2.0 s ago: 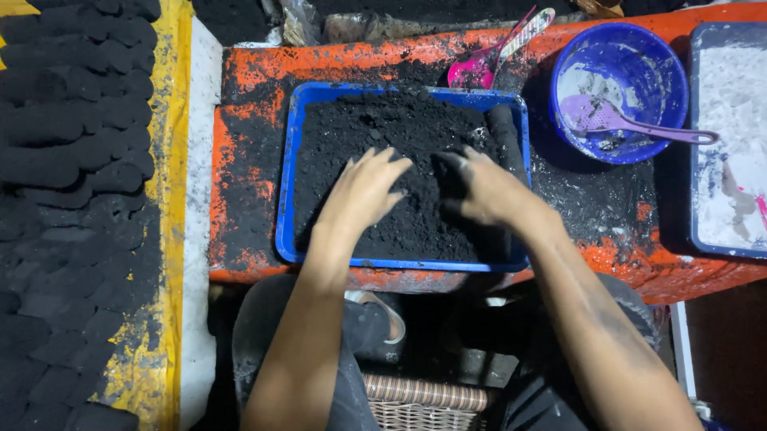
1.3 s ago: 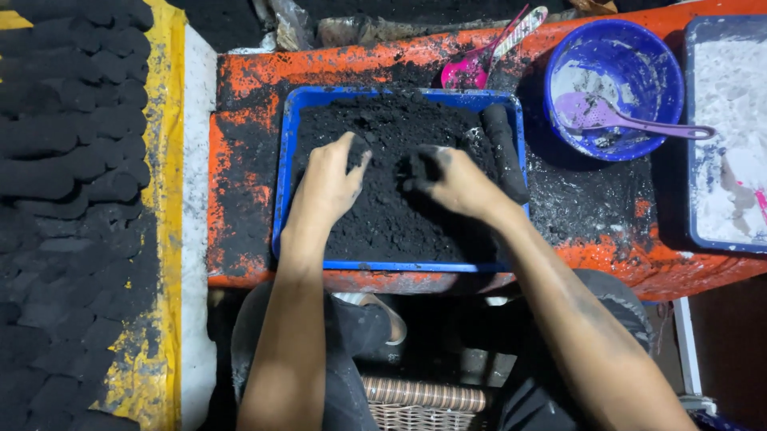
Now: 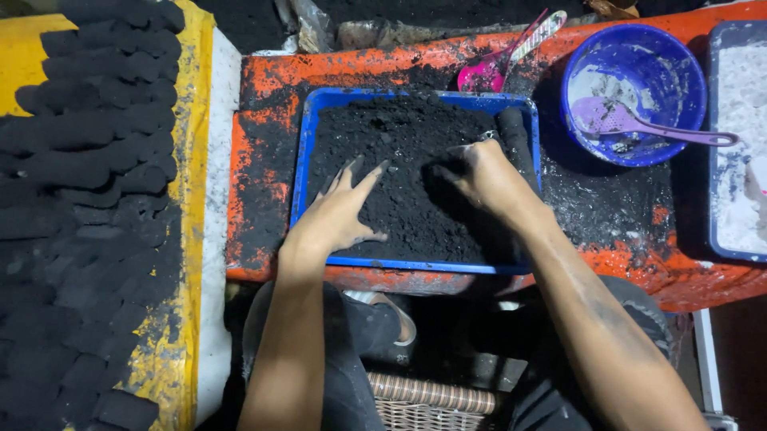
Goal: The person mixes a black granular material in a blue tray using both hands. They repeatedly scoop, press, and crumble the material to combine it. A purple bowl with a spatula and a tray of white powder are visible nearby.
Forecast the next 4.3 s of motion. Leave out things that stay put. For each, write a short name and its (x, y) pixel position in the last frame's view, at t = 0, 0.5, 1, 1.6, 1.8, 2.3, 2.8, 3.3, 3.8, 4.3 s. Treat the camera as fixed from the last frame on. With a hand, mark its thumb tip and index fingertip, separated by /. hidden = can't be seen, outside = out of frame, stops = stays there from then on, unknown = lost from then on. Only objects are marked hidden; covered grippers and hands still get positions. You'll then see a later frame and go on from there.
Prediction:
left hand: (381, 238)/(380, 167) (367, 194)/(358, 171) (383, 163)/(368, 154) (405, 198)/(407, 154) (398, 182)/(387, 141) (385, 131)/(370, 142) (393, 137)/(401, 166) (405, 157)/(403, 175) (413, 160)/(407, 166) (401, 168)/(403, 155)
right hand: (439, 186)/(441, 165) (418, 218)/(391, 157) (430, 167)/(430, 140) (450, 247)/(427, 160) (417, 238)/(409, 159) (434, 170)/(435, 137) (448, 144)/(442, 151) (452, 155)/(445, 155) (450, 155)/(445, 148) (442, 162)/(443, 144)

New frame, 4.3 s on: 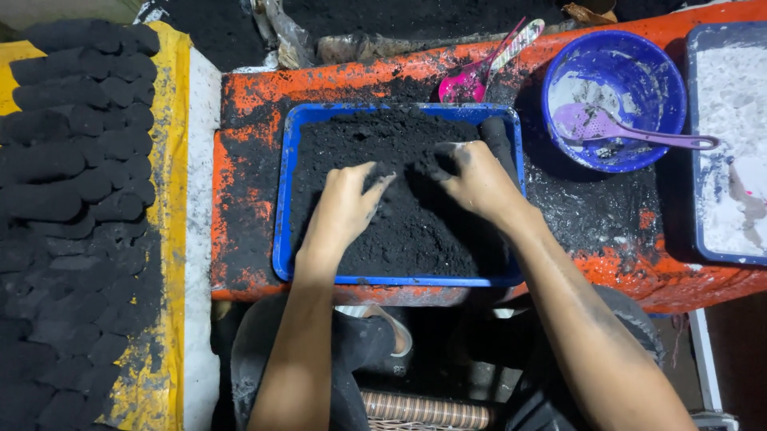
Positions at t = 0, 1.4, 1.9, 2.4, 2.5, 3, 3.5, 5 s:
left hand: (383, 185)/(385, 171) (371, 168)/(366, 167) (405, 189)/(399, 153) (395, 189)/(394, 151) (390, 191)/(385, 147) (411, 260)/(399, 177) (381, 201)/(385, 168) (389, 167)/(381, 186)
right hand: (425, 176)/(426, 157) (410, 189)/(409, 188) (398, 182)/(401, 165) (405, 180)/(399, 169) (400, 182)/(395, 157) (414, 178)/(413, 153) (412, 241)/(400, 163) (413, 182)/(408, 153)

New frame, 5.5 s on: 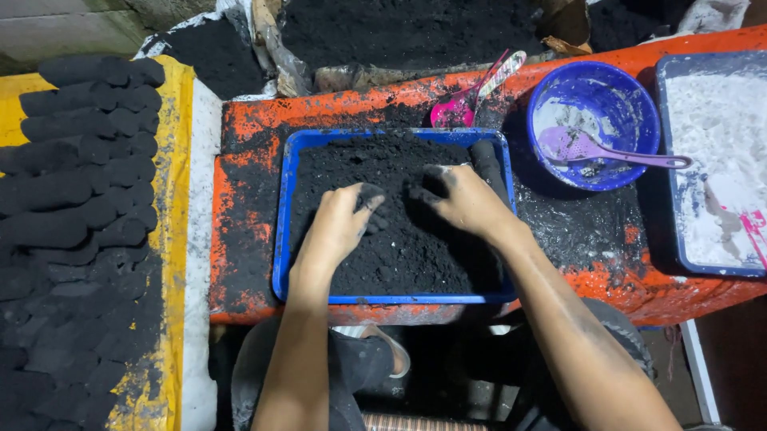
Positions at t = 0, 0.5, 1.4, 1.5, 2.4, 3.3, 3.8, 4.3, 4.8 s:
left hand: (380, 199)/(383, 202) (373, 187)/(366, 203) (376, 207)/(366, 211) (377, 202)/(365, 199) (398, 268)/(375, 182) (396, 222)/(387, 183) (382, 214)/(378, 215) (362, 195)/(342, 166) (360, 195)/(323, 174)
right hand: (414, 205)/(413, 176) (401, 269)/(390, 255) (398, 237)/(397, 177) (399, 274)/(377, 200) (409, 203)/(411, 187) (433, 223)/(401, 169) (419, 217)/(429, 207) (386, 212)/(385, 171) (410, 192)/(413, 159)

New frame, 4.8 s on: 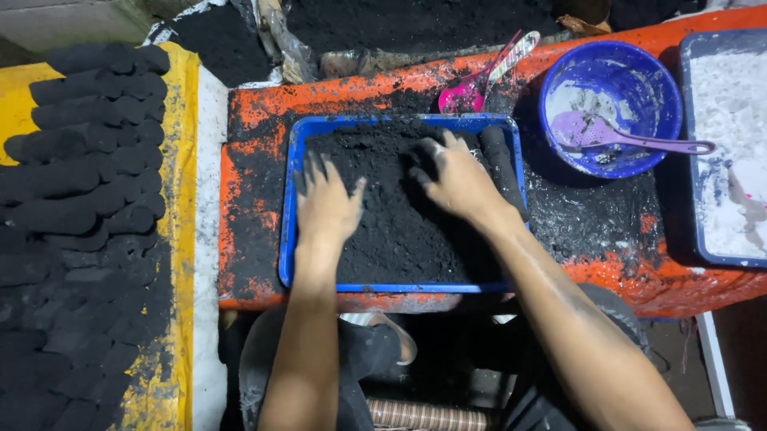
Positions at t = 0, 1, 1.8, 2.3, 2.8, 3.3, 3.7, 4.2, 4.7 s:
left hand: (366, 181)/(329, 160) (357, 201)/(348, 168) (410, 204)/(412, 200) (395, 216)/(400, 197) (401, 213)/(400, 201) (392, 220)/(395, 199) (381, 214)/(382, 173) (364, 220)/(365, 188) (377, 213)/(381, 184)
right hand: (417, 177)/(421, 143) (417, 195)/(413, 156) (418, 175)/(418, 141) (419, 180)/(417, 148) (444, 220)/(429, 206) (428, 203)/(432, 199) (441, 212)/(425, 183) (429, 209)/(421, 182) (409, 205)/(399, 174)

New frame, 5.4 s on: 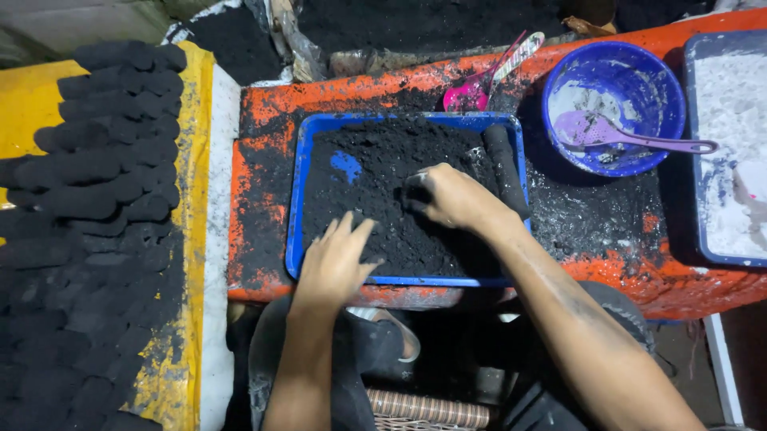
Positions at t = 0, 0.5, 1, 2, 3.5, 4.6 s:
left hand: (377, 267)/(372, 225) (384, 227)/(382, 211) (393, 209)/(374, 206) (363, 184)/(359, 198) (406, 200)/(398, 194) (375, 206)/(357, 176)
right hand: (417, 210)/(410, 198) (422, 210)/(414, 187) (445, 263)/(440, 255) (421, 229)/(391, 201) (423, 190)/(417, 161) (396, 216)/(385, 177)

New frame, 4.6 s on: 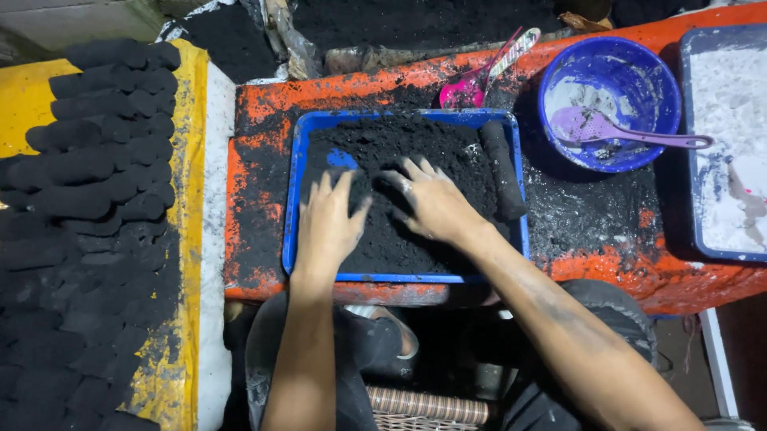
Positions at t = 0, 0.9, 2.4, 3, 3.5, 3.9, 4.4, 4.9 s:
left hand: (369, 202)/(352, 172) (376, 220)/(374, 188) (377, 196)/(370, 180) (377, 189)/(373, 184) (375, 184)/(373, 184) (378, 188)/(381, 177) (379, 185)/(376, 191) (382, 198)/(382, 188)
right hand: (391, 213)/(380, 173) (399, 204)/(391, 186) (396, 188)/(398, 180) (410, 192)/(408, 178) (401, 182)/(397, 180) (412, 185)/(413, 163) (403, 178)/(409, 160) (405, 196)/(405, 185)

